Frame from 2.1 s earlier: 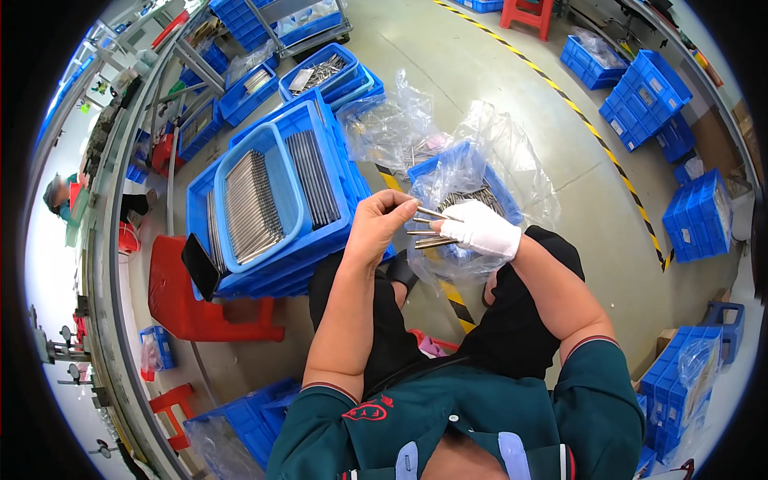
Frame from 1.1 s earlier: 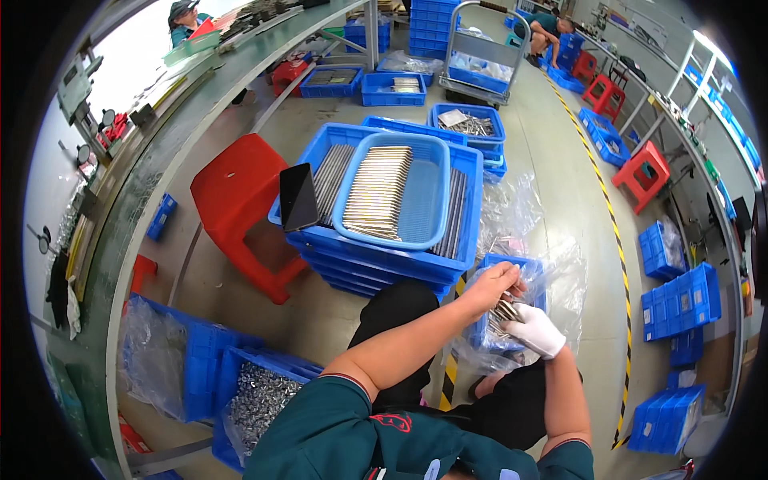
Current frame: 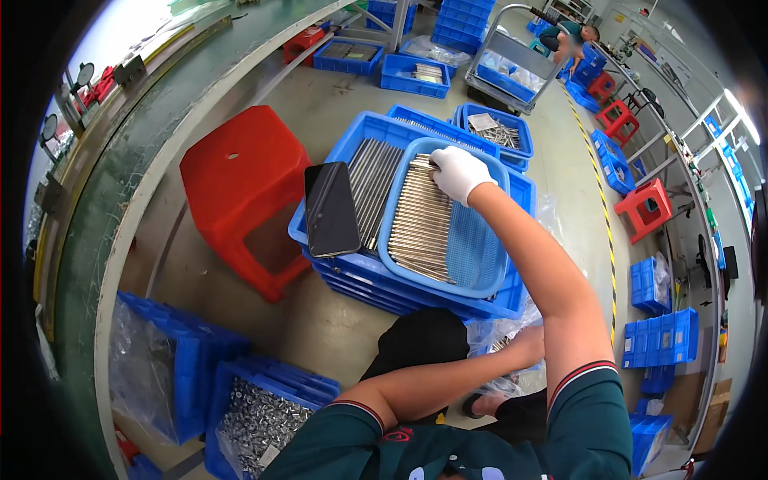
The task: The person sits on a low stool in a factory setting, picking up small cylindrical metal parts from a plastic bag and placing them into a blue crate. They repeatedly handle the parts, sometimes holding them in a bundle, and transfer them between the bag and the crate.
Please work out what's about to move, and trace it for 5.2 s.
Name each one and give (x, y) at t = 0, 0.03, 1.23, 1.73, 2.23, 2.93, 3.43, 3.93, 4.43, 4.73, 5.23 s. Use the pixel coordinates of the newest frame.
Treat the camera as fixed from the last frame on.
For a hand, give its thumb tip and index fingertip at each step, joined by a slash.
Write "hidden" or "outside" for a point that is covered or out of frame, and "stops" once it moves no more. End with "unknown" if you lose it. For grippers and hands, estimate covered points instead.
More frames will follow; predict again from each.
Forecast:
left hand: (558, 342)/(559, 335) (558, 342)/(559, 336) (561, 341)/(561, 334) (558, 339)/(555, 342) (556, 336)/(553, 339) (551, 338)/(545, 341) (548, 321)/(546, 324) (544, 324)/(545, 329) (544, 325)/(542, 329) (544, 327)/(542, 330) (548, 330)/(545, 335)
right hand: (440, 171)/(438, 167) (439, 171)/(438, 168) (448, 155)/(441, 152) (477, 184)/(470, 185) (479, 180)/(472, 178) (547, 188)/(545, 181) (538, 331)/(536, 329) (499, 347)/(497, 347) (486, 350)/(485, 349) (487, 353)/(487, 351) (494, 356)/(494, 356)

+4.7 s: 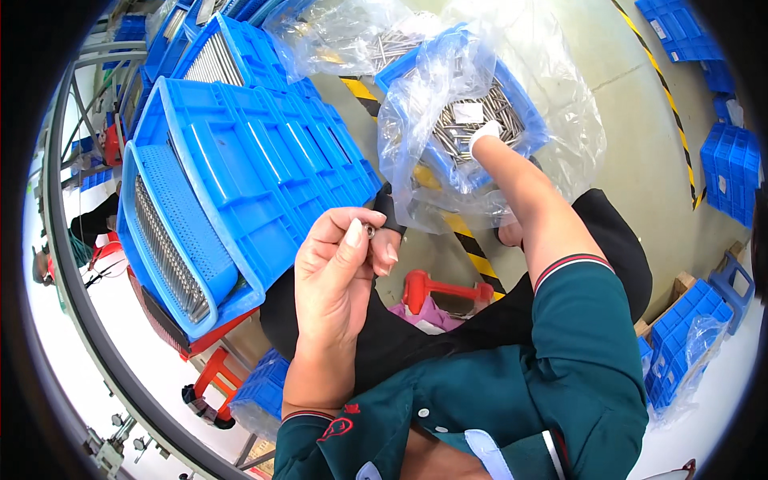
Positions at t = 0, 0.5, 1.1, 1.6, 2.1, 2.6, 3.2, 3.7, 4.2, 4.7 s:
bundle of shiny metal rods: hidden hidden hidden hidden hidden hidden (486, 101) (438, 199) (416, 205) (412, 216)
small metal gauge: (368, 230) (382, 230) (386, 236) (387, 242) hidden hidden hidden hidden hidden hidden
left hand: (354, 226)/(373, 217) (365, 228)/(388, 219) (373, 230)/(394, 225) (373, 236)/(395, 231) (371, 238)/(396, 233) (359, 239)/(384, 232) (347, 204)/(368, 200) (336, 200)/(360, 196) (344, 203)/(374, 213) (361, 220)/(371, 227)
right hand: (479, 152)/(480, 145) (491, 148)/(493, 145) (488, 150)/(488, 147) (474, 128)/(473, 120) (470, 137)/(471, 131) (478, 134)/(482, 133) (501, 112)/(503, 121) (450, 210)/(450, 223) (427, 228)/(444, 211) (420, 241)/(442, 218)

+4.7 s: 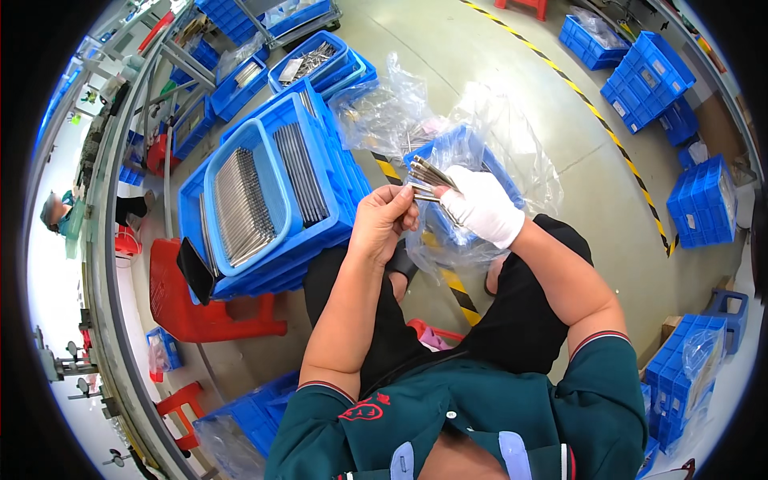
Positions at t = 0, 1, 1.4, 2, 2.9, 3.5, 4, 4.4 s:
bundle of shiny metal rods: (434, 182) (434, 181) (440, 179) (431, 190) (429, 200) stops
left hand: (408, 186)/(410, 197) (404, 187)/(413, 194) (392, 180)/(399, 187) (401, 189)/(408, 196) (398, 184)/(403, 197) (407, 194)/(404, 203) stops
right hand: (438, 191)/(449, 190) (439, 188)/(446, 189) (445, 189)/(449, 191) (438, 199)/(446, 200) (435, 205)/(445, 210) stops

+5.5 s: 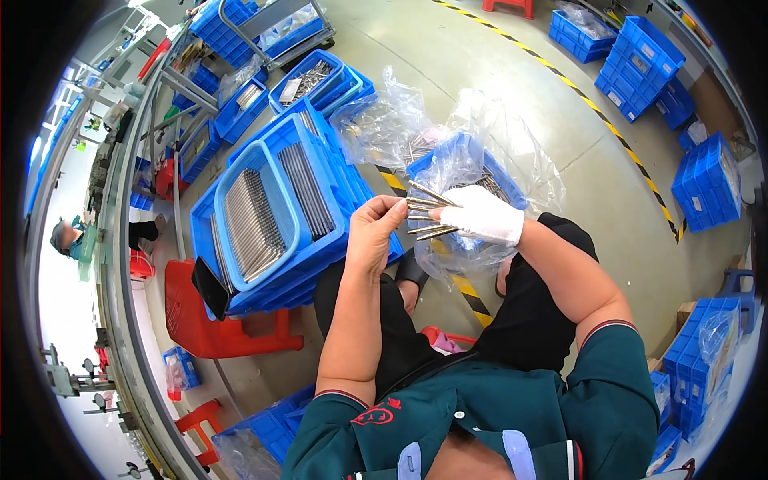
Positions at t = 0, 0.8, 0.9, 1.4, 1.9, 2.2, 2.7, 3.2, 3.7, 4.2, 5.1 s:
bundle of shiny metal rods: (432, 212) (430, 220) (430, 220) (430, 222) (430, 236) (431, 240) (430, 232) (424, 235) (454, 218) (444, 207) (442, 224)
left hand: (403, 205)/(406, 203) (402, 205)/(403, 203) (404, 207)/(405, 204) (396, 204)/(396, 202) (402, 210)/(404, 207) (403, 215)/(403, 211) (389, 198)/(392, 199) (413, 189)/(424, 199) (406, 182)/(422, 186) (430, 183)/(446, 173) (431, 181)/(428, 184)
right hand: (433, 216)/(447, 224) (433, 225)/(444, 227) (432, 226)/(443, 227) (434, 228)/(443, 227) (432, 240)/(449, 243) (434, 244)/(450, 251) (433, 234)/(450, 244) (422, 249)/(430, 252) (437, 189)/(439, 198) (433, 153)/(438, 177) (438, 215)/(431, 235)

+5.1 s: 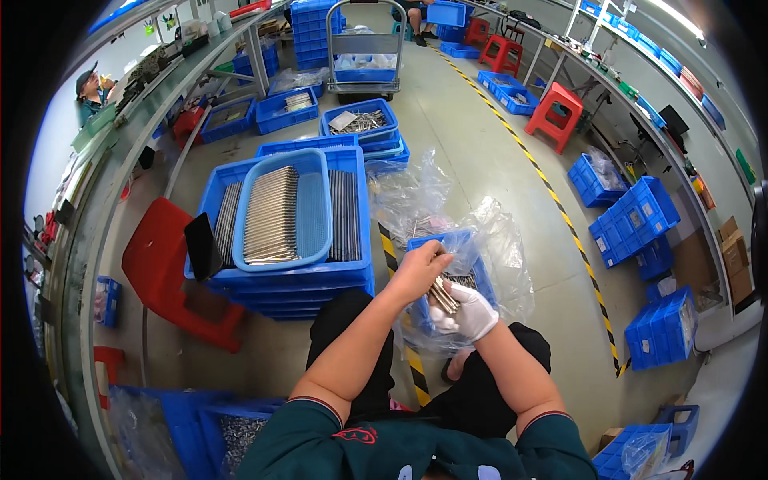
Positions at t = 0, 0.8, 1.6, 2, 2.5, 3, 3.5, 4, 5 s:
bundle of shiny metal rods: (443, 294) (464, 261) (458, 265) (455, 265) (455, 266) (457, 263) (450, 270) (448, 272) (446, 275)
left hand: (447, 258)/(441, 260) (426, 241)/(430, 254) (429, 253)/(431, 264) (429, 261)/(431, 264) (426, 263)/(437, 266) (435, 263)/(434, 269) (431, 258)/(427, 268) (434, 267)/(430, 273) (422, 256)/(419, 263)
right hand: (445, 286)/(433, 299) (468, 264)/(459, 272) (460, 271)/(460, 277) (457, 272)/(460, 273) (458, 272)/(460, 274) (459, 269)/(460, 272) (454, 278)/(455, 281) (452, 279)/(452, 282) (449, 281)/(449, 290)

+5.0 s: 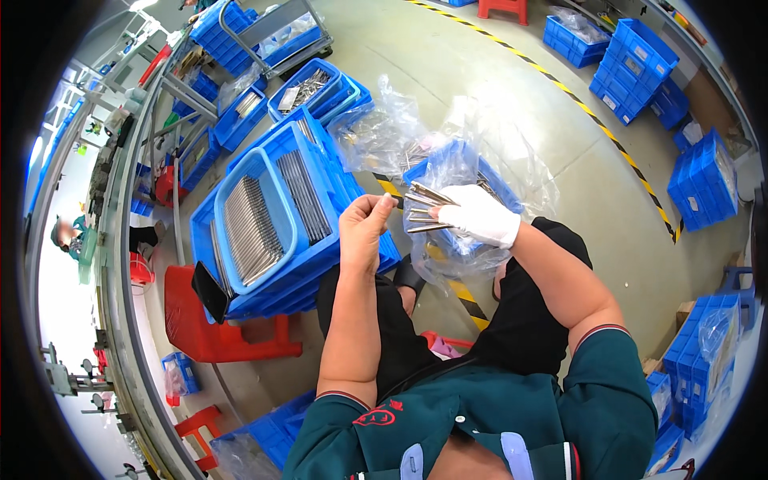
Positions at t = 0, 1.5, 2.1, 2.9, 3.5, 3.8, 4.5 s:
bundle of shiny metal rods: (428, 208) (424, 224) (422, 225) (425, 234) (435, 236) (389, 197) (272, 218)
left hand: (394, 199)/(396, 206) (400, 205)/(401, 207) (393, 205)/(393, 207) (387, 199)/(392, 204) (415, 196)/(428, 203) (399, 190)/(411, 198) (415, 186)/(426, 192)
right hand: (431, 214)/(441, 221) (424, 226)/(441, 239) (423, 230)/(440, 241) (427, 236)/(444, 245) (424, 252)/(426, 236) (387, 225)/(387, 209) (277, 223)/(280, 212)

